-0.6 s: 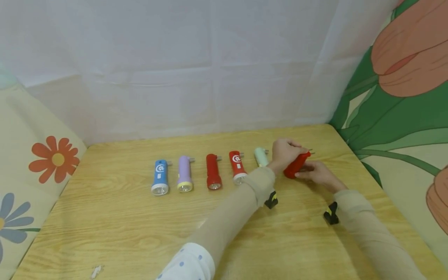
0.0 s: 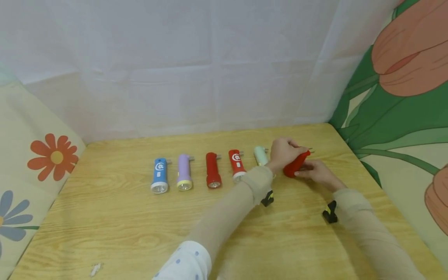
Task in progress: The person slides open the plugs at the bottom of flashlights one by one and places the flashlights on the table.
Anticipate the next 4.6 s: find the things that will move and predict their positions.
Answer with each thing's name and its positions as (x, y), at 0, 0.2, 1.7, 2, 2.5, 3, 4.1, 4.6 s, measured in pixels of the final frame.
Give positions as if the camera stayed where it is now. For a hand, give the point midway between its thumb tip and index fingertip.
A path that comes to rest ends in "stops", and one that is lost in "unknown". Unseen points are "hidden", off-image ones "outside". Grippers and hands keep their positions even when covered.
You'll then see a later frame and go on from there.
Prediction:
left hand: (307, 149) (307, 149) (308, 155) (307, 153) (306, 151) (304, 150) (298, 145) (293, 144)

